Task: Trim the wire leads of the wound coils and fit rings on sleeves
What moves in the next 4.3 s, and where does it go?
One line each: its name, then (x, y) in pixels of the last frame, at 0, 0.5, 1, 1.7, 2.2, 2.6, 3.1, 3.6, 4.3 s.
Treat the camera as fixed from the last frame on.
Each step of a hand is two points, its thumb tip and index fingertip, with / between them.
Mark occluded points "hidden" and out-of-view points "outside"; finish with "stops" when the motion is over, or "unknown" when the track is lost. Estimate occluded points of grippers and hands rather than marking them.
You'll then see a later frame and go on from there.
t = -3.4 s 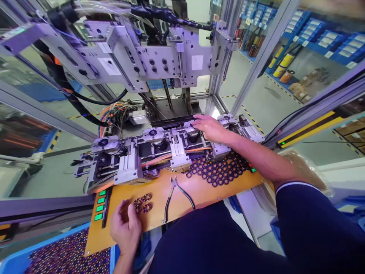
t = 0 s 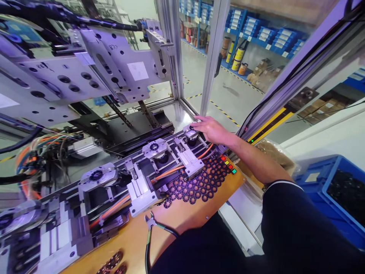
right hand: (205, 131)/(192, 131) (202, 133)/(191, 132) (236, 162)/(236, 163) (234, 159)/(234, 164) (234, 162)/(233, 164) (238, 164)/(235, 166) outside outside outside

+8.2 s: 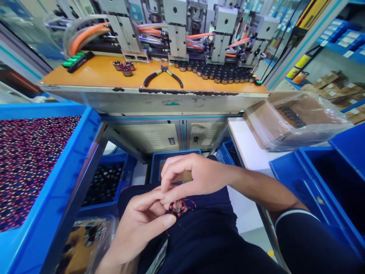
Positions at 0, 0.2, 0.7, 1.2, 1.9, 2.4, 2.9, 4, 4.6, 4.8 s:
red wire-wound coil: (178, 207) (170, 203) (172, 206) (163, 209) (160, 213) (163, 214) (170, 200) (177, 192) stops
left hand: (174, 215)/(175, 193) (170, 213)/(169, 193) (168, 216)/(168, 198) (166, 223)/(165, 196) (158, 233)/(167, 202) (162, 233)/(172, 205) (174, 217)/(172, 186) (175, 197)/(179, 189) (170, 200)/(175, 189) (176, 211)/(175, 194)
right hand: (168, 199)/(170, 192) (166, 188)/(173, 190) (177, 197)/(178, 202) (173, 205)/(177, 211) (182, 206)/(180, 201) (175, 218)/(175, 213) (179, 200)/(180, 203) (187, 195)/(186, 197) (186, 183)/(186, 191) (188, 189)/(187, 194)

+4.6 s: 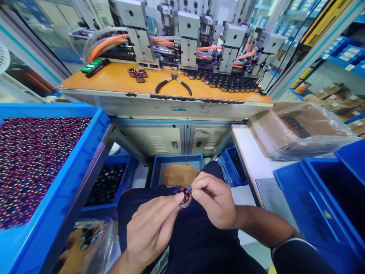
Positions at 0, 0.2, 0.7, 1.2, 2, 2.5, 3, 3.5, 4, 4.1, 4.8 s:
red wire-wound coil: (184, 197) (185, 199) (185, 209) (191, 210) (188, 195) (183, 187) (186, 189) (193, 193) (189, 200) (190, 196) (183, 193)
left hand: (176, 206)/(183, 196) (182, 218)/(184, 200) (188, 220)/(198, 201) (173, 199)/(200, 208) (185, 194)/(200, 203) (187, 194)/(179, 181) (191, 203)/(188, 189) (183, 202)/(192, 197) (183, 169)/(184, 171) (177, 168)/(177, 163) (185, 200)/(187, 187)
right hand: (193, 190)/(193, 198) (196, 196)/(195, 201) (200, 214)/(196, 213) (201, 206)/(196, 211) (199, 193)/(198, 199) (193, 191)/(195, 196) (189, 203)/(181, 188) (191, 209)/(192, 189) (193, 199)/(190, 195) (194, 194)/(191, 192) (206, 197)/(204, 197)

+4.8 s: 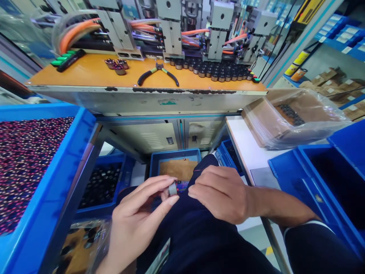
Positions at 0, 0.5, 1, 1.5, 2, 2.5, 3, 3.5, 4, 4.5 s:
green-handled cutting pliers: (159, 71) (159, 71) (159, 71) (159, 71) (159, 71) (146, 87) (193, 140) (183, 204) (178, 202) (177, 202)
red wire-wound coil: (172, 190) (170, 188) (173, 191) (175, 193) (151, 192) (93, 199) (113, 197) (133, 199) stops
left hand: (175, 196)/(175, 183) (173, 194)/(171, 182) (174, 197)/(172, 186) (173, 199)/(177, 189) (153, 200)/(154, 196) (100, 206)/(87, 200) (115, 202)/(107, 195) (138, 206)/(131, 201) stops
right hand: (195, 193)/(191, 193) (209, 184)/(202, 184) (190, 188)/(191, 193) (178, 206)/(181, 190) (162, 160)/(172, 162) (134, 79)/(156, 67) (194, 158)/(179, 136) (198, 233)/(169, 200) (194, 231)/(161, 199) (193, 227)/(159, 199)

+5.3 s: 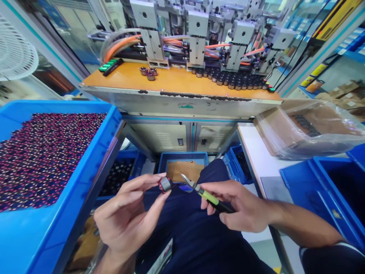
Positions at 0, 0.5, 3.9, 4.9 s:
green-handled cutting pliers: (205, 195) (197, 200) (180, 75) (193, 54)
red wire-wound coil: (151, 75) (151, 75) (151, 75) (121, 135)
left hand: (167, 195)/(148, 193) (164, 203)/(142, 195) unknown
right hand: (218, 224)/(195, 187) (213, 233)/(188, 190) (177, 80)/(184, 81) (172, 81)/(171, 74)

